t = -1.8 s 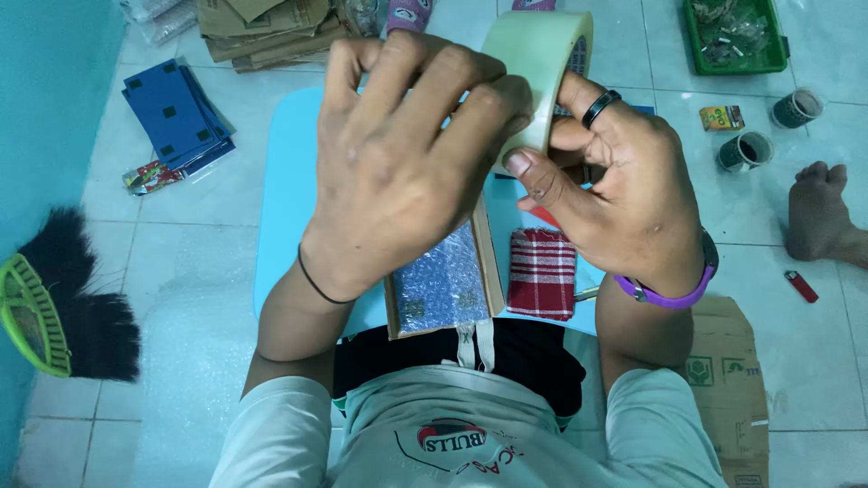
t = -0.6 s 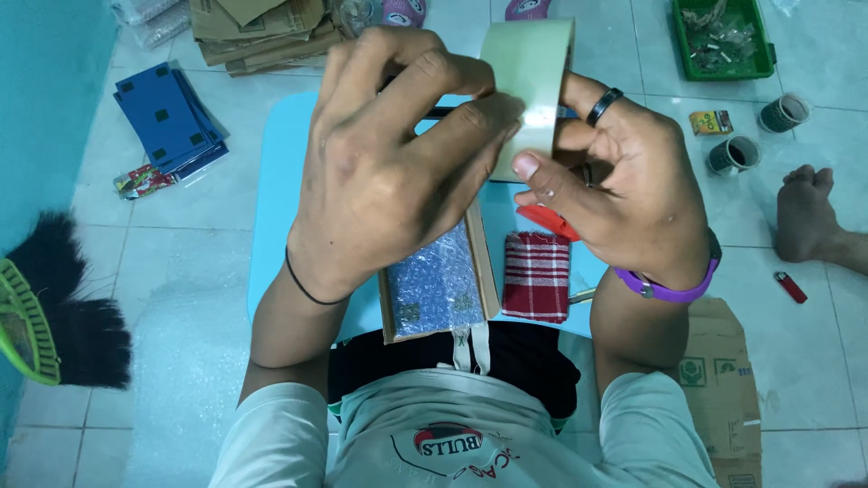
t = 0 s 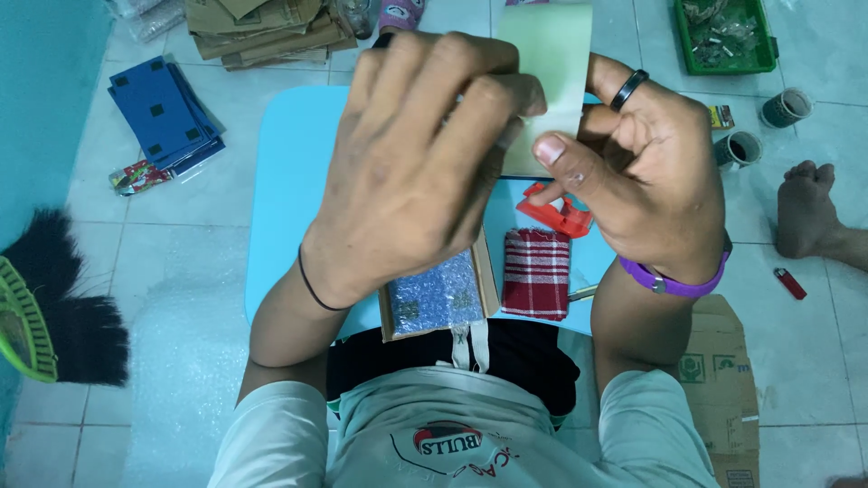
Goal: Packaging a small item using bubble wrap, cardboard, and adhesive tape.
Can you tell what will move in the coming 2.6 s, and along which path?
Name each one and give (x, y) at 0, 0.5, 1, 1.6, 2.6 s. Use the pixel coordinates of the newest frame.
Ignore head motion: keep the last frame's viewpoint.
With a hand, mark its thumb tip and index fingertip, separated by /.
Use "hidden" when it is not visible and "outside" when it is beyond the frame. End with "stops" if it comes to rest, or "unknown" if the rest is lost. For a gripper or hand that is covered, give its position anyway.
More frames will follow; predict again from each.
roll of clear packing tape: (545, 84) (539, 88) (536, 91) (517, 106) (547, 147)
left hand: (510, 118)/(522, 99) (504, 104)/(493, 98) (476, 121)/(493, 124) (547, 193)/(492, 3) (569, 224)/(549, 92)
right hand: (537, 145)/(540, 52) (531, 157)/(538, 63) (538, 150)/(537, 66) (542, 195)/(636, 19) (619, 77)/(574, 72)

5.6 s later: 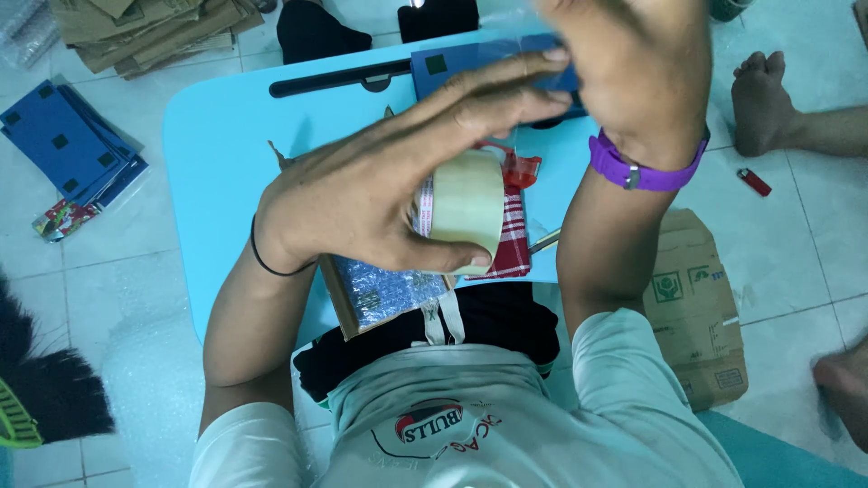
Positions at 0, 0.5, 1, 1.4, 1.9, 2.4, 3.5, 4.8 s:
roll of clear packing tape: (461, 210) (443, 172) (440, 163) (427, 165) (426, 172) (428, 180) (419, 165) (412, 190)
yellow utility knife: (545, 241) (545, 241) (595, 217) (622, 197) (582, 190) (460, 170) (650, 188) (630, 151)
left hand: (498, 266)/(553, 107) (466, 224)/(476, 83) (463, 215)/(470, 70) (448, 216)/(441, 18) (472, 225)/(468, 8) (487, 221)/(472, 16) (476, 218)/outside (481, 248)/(415, 11)

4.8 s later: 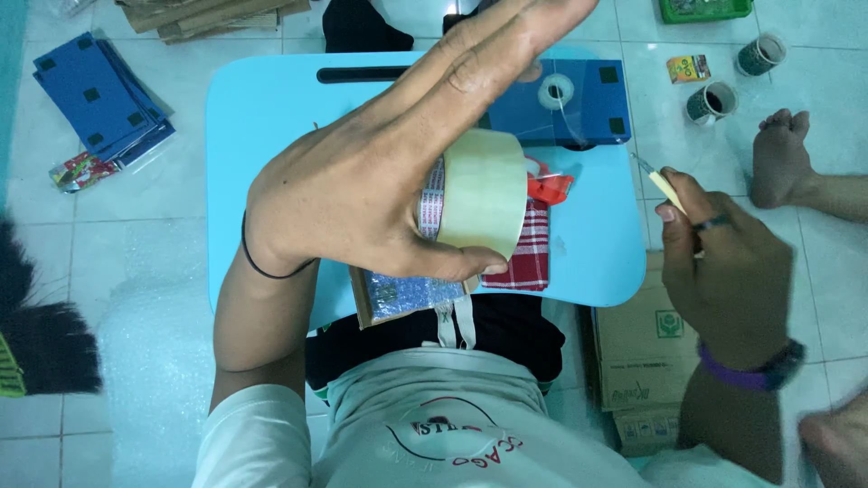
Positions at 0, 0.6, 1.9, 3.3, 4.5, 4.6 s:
roll of clear packing tape: (476, 198) (517, 205) (453, 205) (465, 236) (460, 251) (455, 252)
yellow utility knife: (667, 190) (610, 225) (608, 235) stops
left hand: (521, 262)/(531, 39) (543, 297)/(584, 86) (467, 262)/(511, 140) (486, 296)/(534, 151) (469, 307)/(483, 224) (468, 315)/(477, 231)
right hand: (668, 209)/(671, 171) (616, 231)/(634, 203) (752, 127)/(729, 146) (618, 178)/(643, 193) (609, 174)/(617, 178) (600, 177)/(624, 170)

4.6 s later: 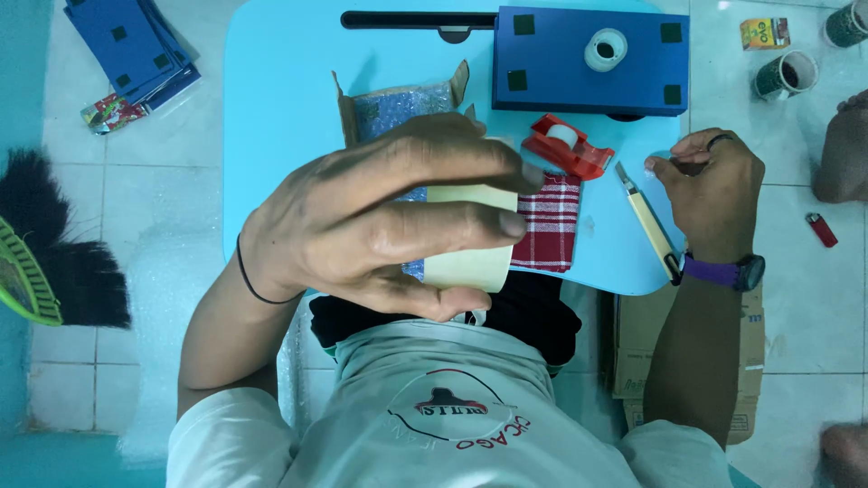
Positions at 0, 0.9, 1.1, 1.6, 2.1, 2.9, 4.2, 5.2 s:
roll of clear packing tape: (469, 239) (458, 226) (464, 232) (444, 232) (470, 209) (483, 210) (492, 237) (508, 218)
left hand: (478, 309)/(496, 218) (472, 290)/(464, 209) (477, 293)/(474, 213) (446, 305)/(445, 209) (430, 232)/(426, 219) (450, 226)/(457, 229) (516, 250)/(500, 188) (540, 224)/(571, 202)
right hand: (647, 157)/(675, 151) (681, 150)/(677, 143) (527, 325)/(547, 230) (468, 292)/(514, 239) (470, 282)/(514, 258) (491, 252)/(495, 227) (535, 217)/(534, 216) (563, 253)/(611, 156)

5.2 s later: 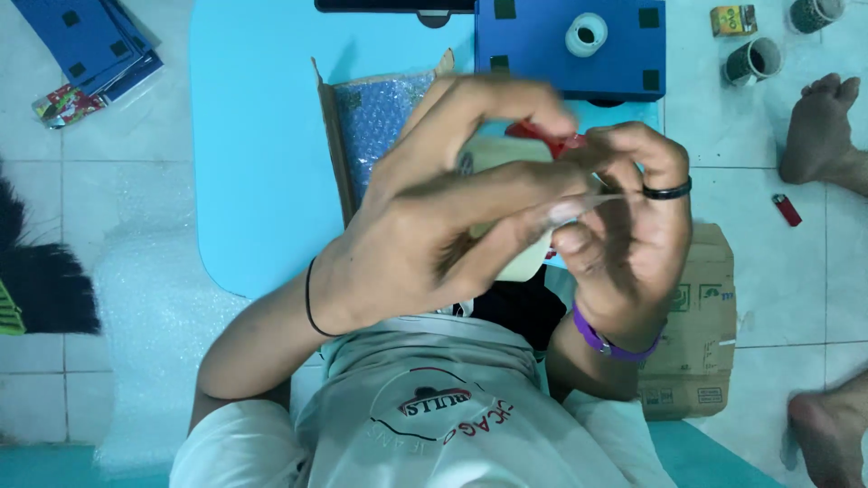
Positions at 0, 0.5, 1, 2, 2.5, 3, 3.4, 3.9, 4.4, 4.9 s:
roll of clear packing tape: (509, 203) (613, 159) (509, 184) (439, 183) (493, 197) (472, 201) (484, 201) (478, 233) (471, 200) (452, 171)
cardboard package with blue bubble-wrapped item: (380, 136) (380, 136) (380, 136) (357, 168) (360, 170) (372, 163) (378, 157) (360, 179) (376, 210) (362, 213)
left hand: (555, 207)/(581, 184) (700, 189)/(659, 183) (325, 203)/(311, 133) (407, 230)/(403, 178) (434, 205)/(410, 191) (439, 181)/(420, 143) (443, 169)/(420, 137) (406, 151)/(361, 132) (386, 188)/(363, 145) (369, 203)/(329, 150)
right hand: (567, 238)/(611, 138) (648, 203)/(632, 170) (553, 145)/(542, 145) (444, 135)/(446, 140) (524, 150)/(513, 155) (472, 155)/(470, 165) (497, 155)/(489, 163) (493, 191)/(484, 195) (479, 150)/(472, 160) (449, 110)/(447, 125)

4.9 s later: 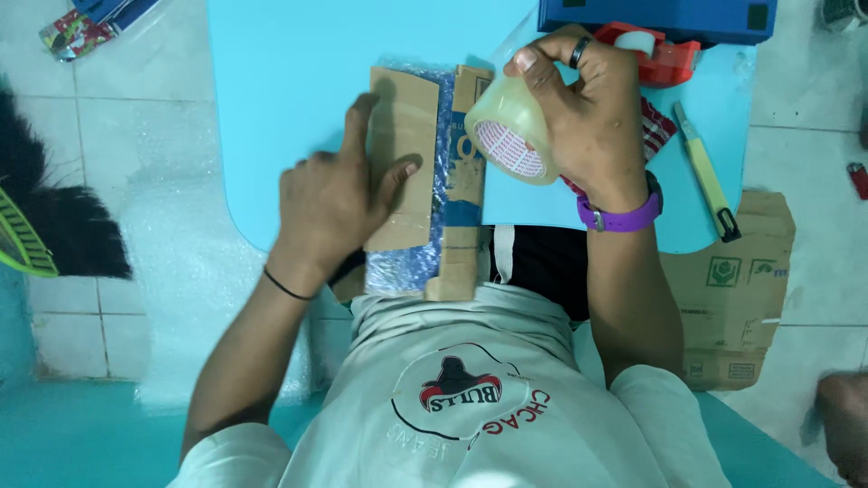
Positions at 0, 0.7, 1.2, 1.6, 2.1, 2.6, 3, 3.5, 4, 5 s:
roll of clear packing tape: (515, 129) (491, 109) (528, 169) (515, 174) (502, 155) (471, 156) (453, 161) (469, 157) (469, 154) (454, 166)
cardboard package with blue bubble-wrapped item: (425, 183) (424, 172) (435, 153) (449, 155) (442, 167) (443, 174) (449, 175) (433, 169) stops
left hand: (413, 162)/(368, 97) (428, 174)/(451, 147) (453, 161)/(435, 126) (452, 199)/(440, 116) (452, 200)/(384, 85) (454, 191)/(351, 90) (453, 196)/(362, 99) (407, 192)/(335, 99) (405, 192)/(346, 112) (390, 183)/(375, 113)
right hand: (522, 51)/(511, 70) (504, 30)/(501, 38) (510, 95)/(508, 109) (494, 109)/(498, 121) (441, 110)/(464, 113) (401, 120)/(440, 124) (391, 124)/(419, 128) (411, 126)/(428, 132) (416, 115)/(429, 126) (373, 126)/(397, 124)

